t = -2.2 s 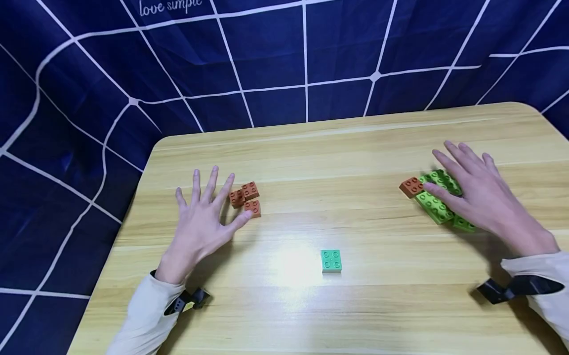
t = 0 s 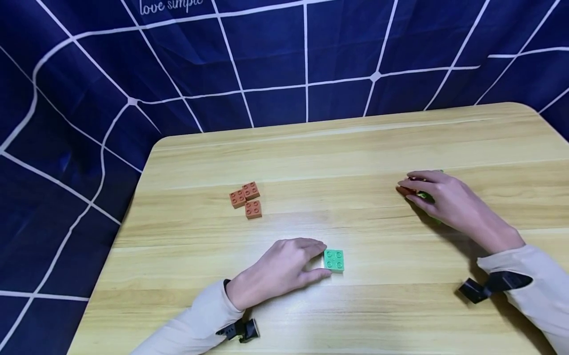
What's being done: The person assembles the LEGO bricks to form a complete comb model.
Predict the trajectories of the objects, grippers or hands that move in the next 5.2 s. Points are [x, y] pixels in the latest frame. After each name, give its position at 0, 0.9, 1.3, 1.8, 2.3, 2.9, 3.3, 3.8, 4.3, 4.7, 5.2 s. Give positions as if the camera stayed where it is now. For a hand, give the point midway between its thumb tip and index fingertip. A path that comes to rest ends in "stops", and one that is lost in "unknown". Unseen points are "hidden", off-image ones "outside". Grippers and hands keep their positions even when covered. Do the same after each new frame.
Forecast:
mint green square brick: [334, 260] [333, 256] [333, 252] [332, 249] [332, 249] [333, 249] [336, 248] [335, 249] [334, 254] stops
brown square brick: [407, 188] [405, 188] [399, 188] [389, 194] [378, 205] [369, 215] [359, 226] [346, 238] [338, 245] stops
left hand: [337, 262] [337, 260] [337, 256] [336, 252] stops
right hand: [417, 191] [415, 188] [412, 189] [398, 193] [388, 205] [379, 218] [369, 229] [356, 241] [347, 248] stops

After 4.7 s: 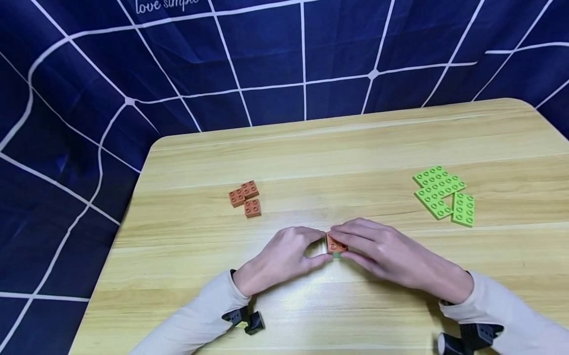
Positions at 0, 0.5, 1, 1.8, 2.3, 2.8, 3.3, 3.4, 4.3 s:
left hand: [339, 248] [338, 249] [333, 244] [338, 257] stops
right hand: [344, 249] [344, 248] [350, 250] [357, 255] [357, 253] [366, 252] [457, 204] [473, 205] [488, 210]

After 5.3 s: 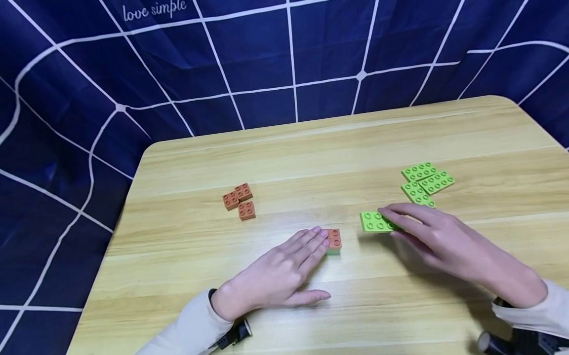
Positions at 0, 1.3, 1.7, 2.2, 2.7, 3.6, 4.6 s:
lime green rectangular plate: [379, 222] [343, 237] [344, 237] [344, 236] [341, 236] stops
left hand: [337, 271] [337, 258] [338, 257] [339, 259] [339, 259] [339, 261] [341, 266]
right hand: [401, 224] [356, 238] [356, 238] [355, 239] [355, 239] [362, 242] [362, 242]

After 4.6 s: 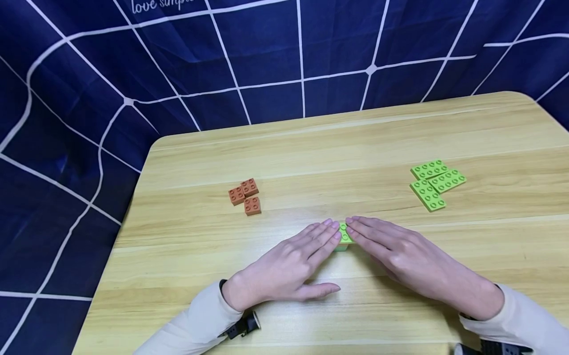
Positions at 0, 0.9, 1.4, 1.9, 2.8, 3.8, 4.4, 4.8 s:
left hand: [348, 264] [347, 262] [322, 235] [257, 200] [243, 195] [243, 203] stops

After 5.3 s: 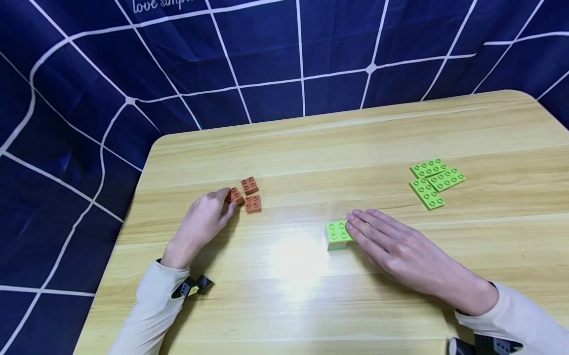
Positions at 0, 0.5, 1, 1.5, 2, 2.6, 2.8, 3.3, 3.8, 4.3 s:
brown square brick: [236, 197] [243, 195] [261, 202] [285, 208] [303, 216] [312, 220] [317, 222] [327, 227] [336, 228] [338, 229]
left hand: [239, 198] [249, 197] [268, 204] [290, 212] [308, 217] [318, 222] [322, 224] [334, 230] [341, 230] [343, 231]

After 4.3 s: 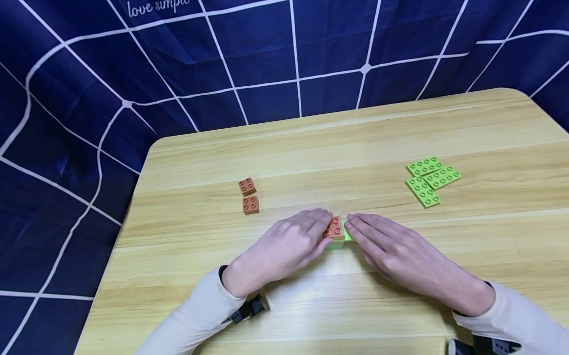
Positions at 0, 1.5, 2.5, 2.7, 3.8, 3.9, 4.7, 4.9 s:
left hand: [340, 230] [341, 229] [336, 238] [335, 239] stops

